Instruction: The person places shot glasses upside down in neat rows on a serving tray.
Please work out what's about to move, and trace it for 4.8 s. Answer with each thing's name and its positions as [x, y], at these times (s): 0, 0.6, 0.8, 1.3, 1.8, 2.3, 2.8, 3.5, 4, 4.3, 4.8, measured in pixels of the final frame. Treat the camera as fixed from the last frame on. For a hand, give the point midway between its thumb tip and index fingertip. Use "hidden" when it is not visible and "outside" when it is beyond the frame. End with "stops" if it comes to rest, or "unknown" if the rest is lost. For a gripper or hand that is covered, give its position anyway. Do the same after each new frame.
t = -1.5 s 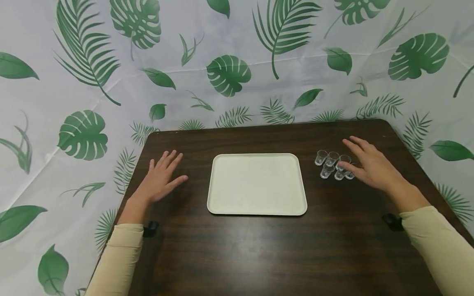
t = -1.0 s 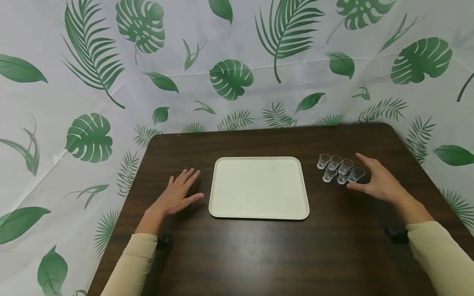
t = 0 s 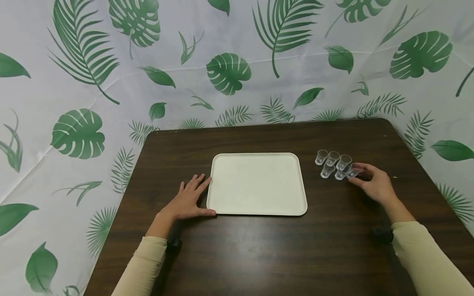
clear shot glass: [354, 171] [356, 166] [359, 156] [299, 153] [241, 174] [221, 177] [216, 179] stops
right hand: [353, 171] [357, 167] [360, 158] [300, 154] [243, 173] [225, 175] [216, 175] [216, 176] [229, 174] [246, 170] [313, 160]

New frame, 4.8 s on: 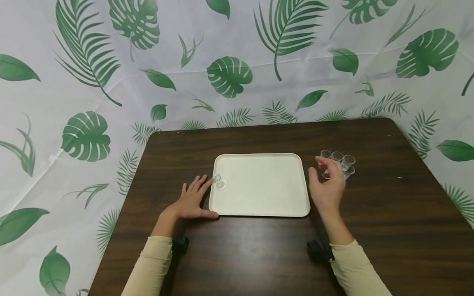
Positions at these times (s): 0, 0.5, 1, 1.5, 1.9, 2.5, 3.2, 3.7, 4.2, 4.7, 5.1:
clear shot glass: [349, 172] [349, 172] [341, 185] [342, 184] [342, 183] [344, 181] [317, 163] [289, 166] [259, 173] [234, 179] [228, 181]
right hand: [316, 164] [352, 172] [343, 183] [342, 184] [342, 184] [346, 181] [320, 163] [291, 166] [262, 173] [238, 176] [231, 181]

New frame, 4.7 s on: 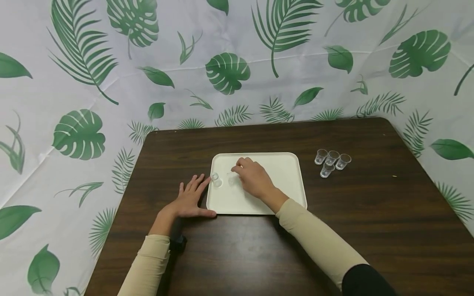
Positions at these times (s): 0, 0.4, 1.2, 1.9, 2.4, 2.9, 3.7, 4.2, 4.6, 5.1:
clear shot glass: [236, 174] [230, 177] stops
right hand: [239, 172] [233, 177] [228, 182] [229, 184] [256, 173] [329, 155] [347, 162] stops

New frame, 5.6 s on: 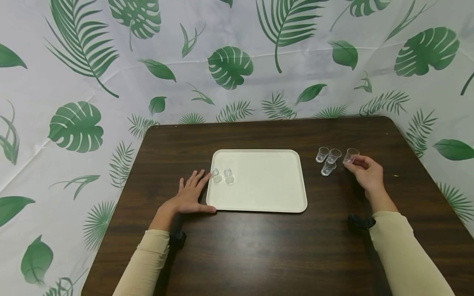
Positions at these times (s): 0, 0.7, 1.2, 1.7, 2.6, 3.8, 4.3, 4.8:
clear shot glass: [350, 156] [345, 141] [297, 147] [263, 160] [243, 176] stops
right hand: [349, 161] [344, 146] [303, 148] [267, 160] [244, 173] [238, 177] [239, 173] [275, 152]

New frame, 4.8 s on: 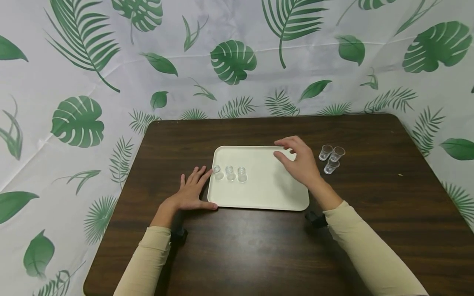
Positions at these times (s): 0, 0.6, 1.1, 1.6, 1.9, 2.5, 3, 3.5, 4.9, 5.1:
clear shot glass: [337, 153] [337, 153] [337, 153] [336, 153] [336, 153] [337, 153] [343, 151] [353, 142] [266, 167] [261, 172]
right hand: [277, 149] [343, 135] [346, 151] [338, 155] [336, 156] [337, 155] [342, 152] [352, 143] [273, 164] [269, 168]

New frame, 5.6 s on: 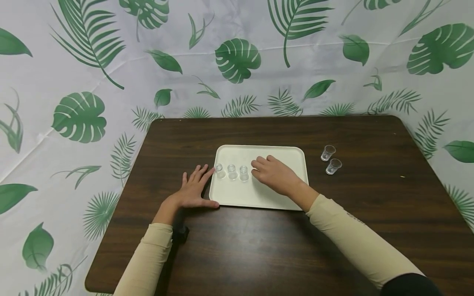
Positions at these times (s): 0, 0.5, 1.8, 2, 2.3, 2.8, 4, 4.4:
right hand: [262, 173] [259, 175] [262, 172] [278, 161] [314, 151] [336, 159] [332, 168] [333, 167]

